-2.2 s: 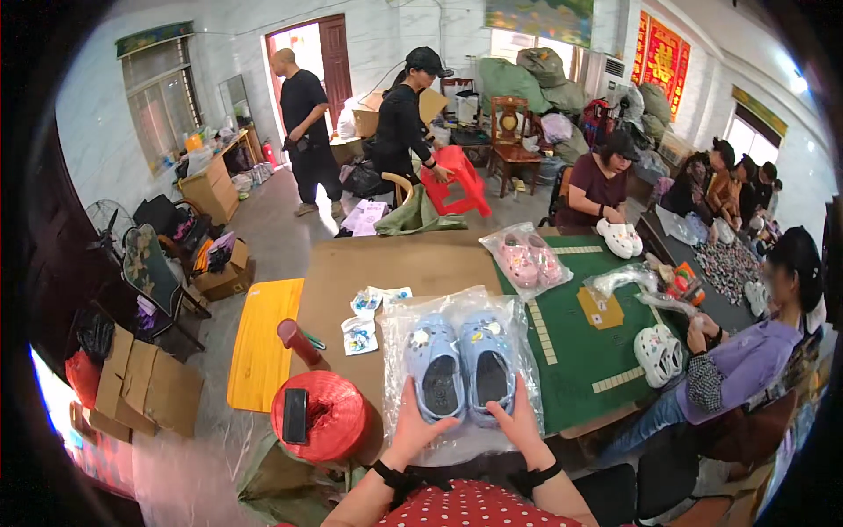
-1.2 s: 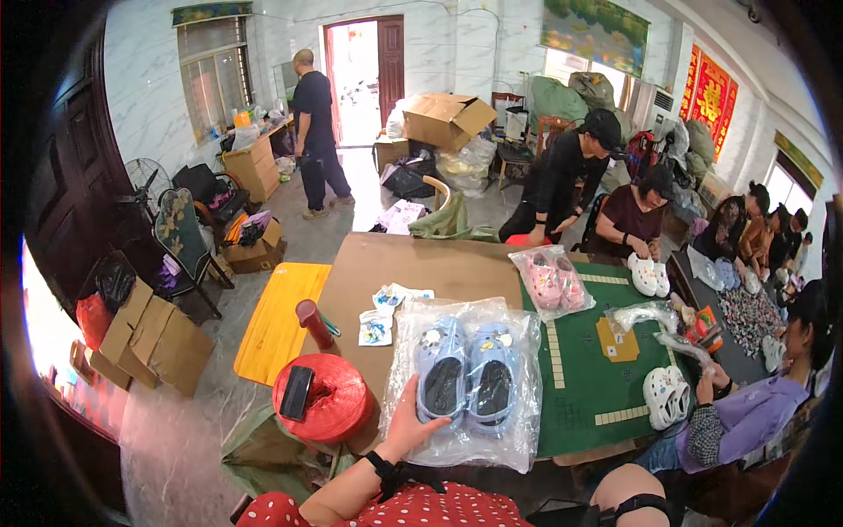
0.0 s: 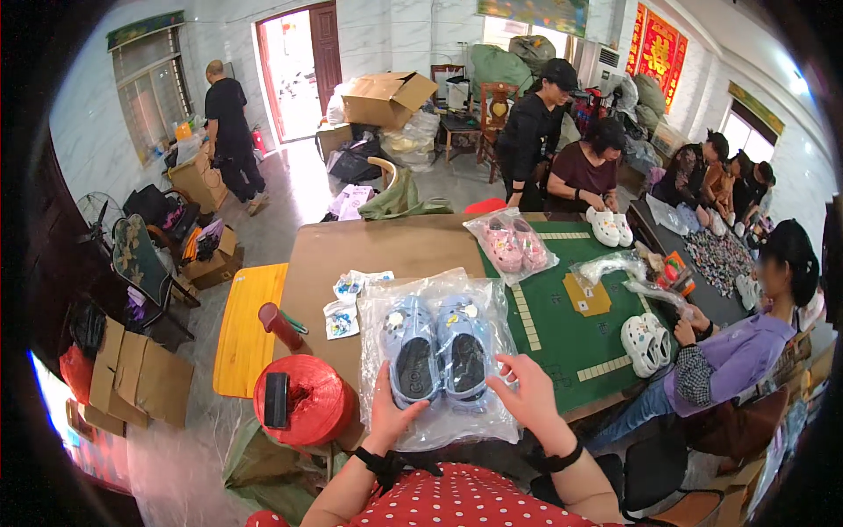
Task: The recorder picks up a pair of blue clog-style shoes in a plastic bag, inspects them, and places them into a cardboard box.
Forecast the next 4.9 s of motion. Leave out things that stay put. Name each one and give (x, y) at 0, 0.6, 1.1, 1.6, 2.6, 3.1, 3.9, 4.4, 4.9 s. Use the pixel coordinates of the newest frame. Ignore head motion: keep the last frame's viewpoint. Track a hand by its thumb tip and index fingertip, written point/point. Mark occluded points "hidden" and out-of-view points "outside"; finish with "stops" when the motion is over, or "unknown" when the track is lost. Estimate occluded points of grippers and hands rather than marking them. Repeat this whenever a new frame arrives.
left hand: (426, 404)/(384, 365) (413, 410)/(381, 364) outside outside outside unknown

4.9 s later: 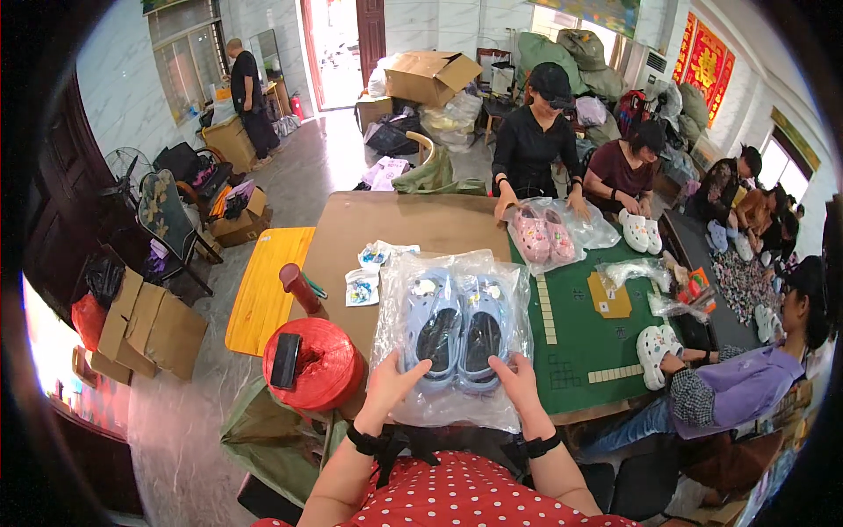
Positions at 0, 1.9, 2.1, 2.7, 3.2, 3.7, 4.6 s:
right hand: (490, 360)/(500, 360) (479, 365)/(505, 349) (478, 366)/(504, 348) (480, 366)/(505, 348) (482, 366)/(505, 348) (484, 366)/(509, 348) (493, 359)/(513, 343)

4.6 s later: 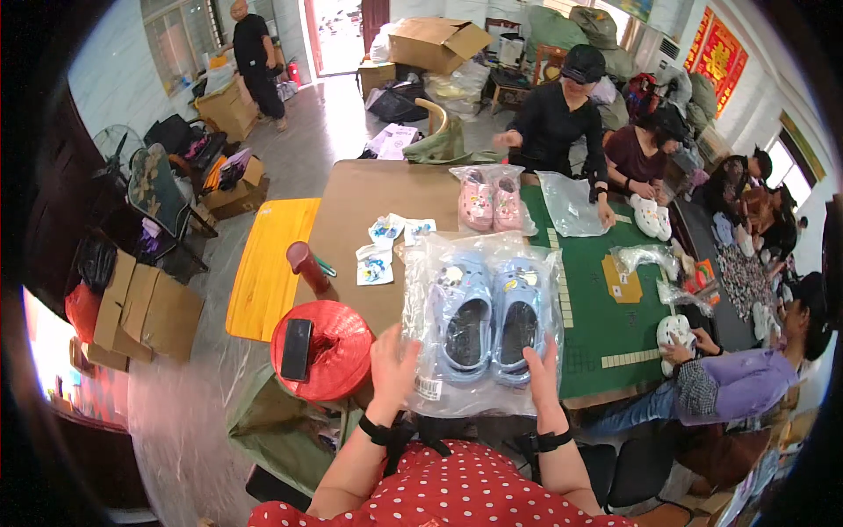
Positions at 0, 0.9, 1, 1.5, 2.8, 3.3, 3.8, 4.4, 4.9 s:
blue clogs in clear plastic bag: (489, 320) (486, 323) (493, 323) (581, 329) (567, 337) stops
printed open cardboard box: hidden hidden (491, 241) (491, 241) (470, 316) (472, 286) (484, 230) (312, 187) (196, 260)
left hand: (421, 347)/(397, 327) (435, 347)/(423, 331) (446, 351)/(436, 338) (556, 358)/(541, 335) (369, 370)/(359, 358) (362, 375)/(363, 374) (449, 345)/(390, 302) (292, 337)/(279, 329) (196, 350)/(189, 352)
right hand: (525, 348)/(542, 330) (529, 337)/(531, 322) (535, 337)/(536, 321) (605, 347)/(602, 331) (522, 331)/(513, 326) (547, 310)/(537, 301) (508, 264)/(522, 242) (404, 319)/(401, 315) (325, 296)/(334, 260)

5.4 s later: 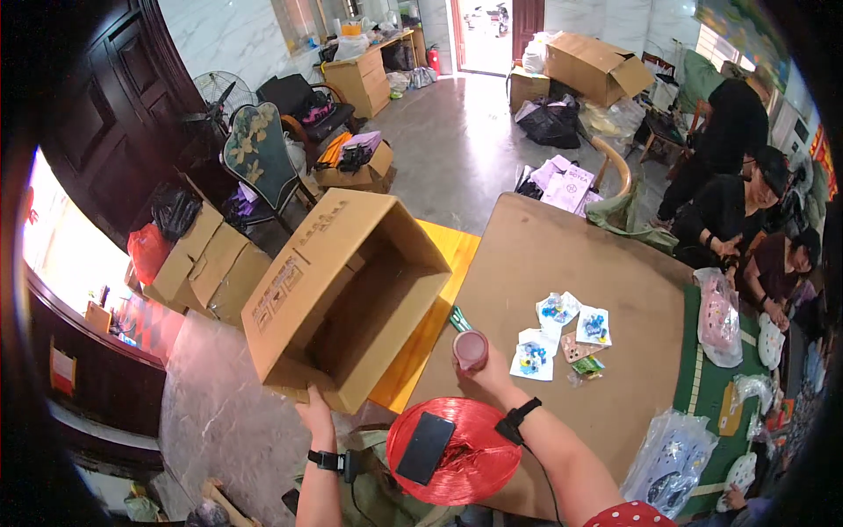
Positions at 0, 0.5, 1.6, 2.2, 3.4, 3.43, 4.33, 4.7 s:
printed open cardboard box: (345, 298) (359, 291) (434, 283) (419, 250) (448, 294) stops
dark red bottle: (470, 356) (495, 381) (544, 409) (548, 410) (512, 399) (511, 398) (510, 390) (510, 390)
left hand: (313, 384)/(304, 382) (302, 367)/(292, 360) (373, 368)/(349, 350) (332, 296)/(311, 281) (391, 384)/(378, 371) (393, 383)/(379, 371) (335, 430)/(331, 421) (601, 493)/(593, 480)
right hand: (461, 365)/(471, 339) (479, 394)/(490, 366) (523, 419)/(543, 391) (525, 420)/(544, 392) (500, 413)/(515, 381) (500, 412)/(515, 379) (645, 483)/(651, 478) (687, 491)/(690, 491)

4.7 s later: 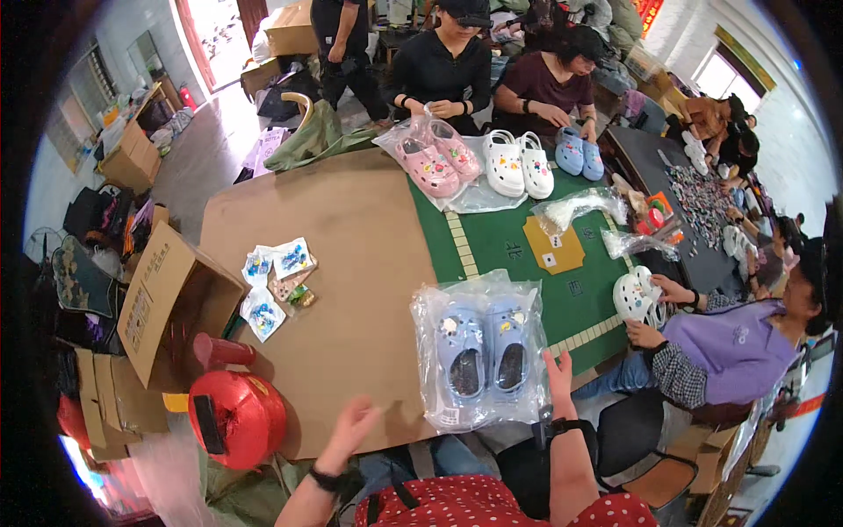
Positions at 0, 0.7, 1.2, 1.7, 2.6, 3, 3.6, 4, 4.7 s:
blue clogs in clear plastic bag: (483, 352) (487, 351) (408, 370) (387, 377) stops
chair with red backrest and black seat: (533, 468) (533, 468) (533, 468) (533, 468) (533, 468) outside outside outside outside
left hand: (372, 410)/(365, 399) (452, 367)/(446, 367) (385, 395)/(369, 385) (363, 399)/(353, 395) (398, 522)/(396, 514) outside outside outside outside
right hand: (545, 354)/(562, 349) (527, 360)/(546, 356) (455, 371)/(457, 369) (444, 373)/(453, 369) outside outside outside/(634, 521) outside outside

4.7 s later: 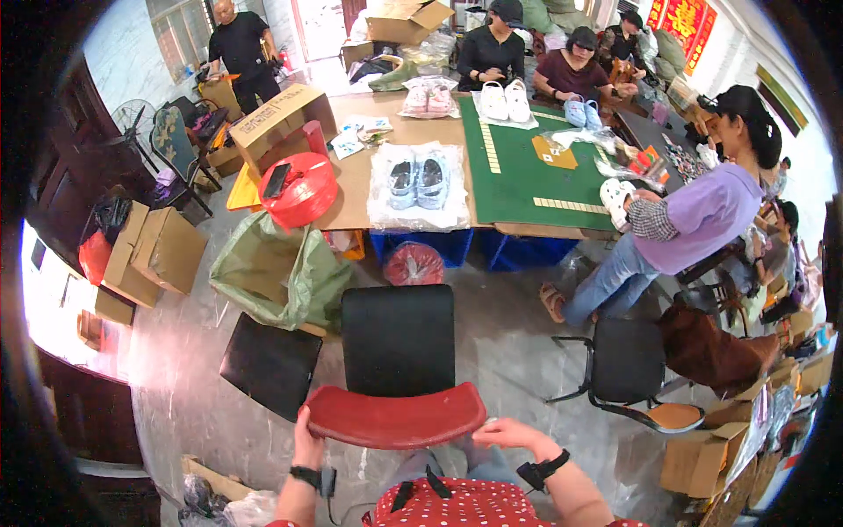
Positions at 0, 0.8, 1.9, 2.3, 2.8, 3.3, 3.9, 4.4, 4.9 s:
chair with red backrest and black seat: (398, 369) (403, 346) (403, 346) (403, 346) (403, 346) (403, 346) hidden hidden hidden
left hand: (305, 408)/(315, 400) (426, 410)/(385, 402) (495, 259)/(467, 246) (489, 244)/(464, 229) (496, 213)/(475, 197) (432, 271)/(409, 269) (314, 273)/(307, 257) (353, 233)/(346, 217) (360, 240)/(348, 213)
right hand: (477, 435)/(477, 437) (544, 279)/(542, 274) (557, 251)/(560, 228) (551, 253)/(557, 231) (551, 256)/(556, 239) (554, 244)/(558, 230) (523, 264)/(524, 267) (453, 280)/(453, 283) (433, 277)/(430, 282)

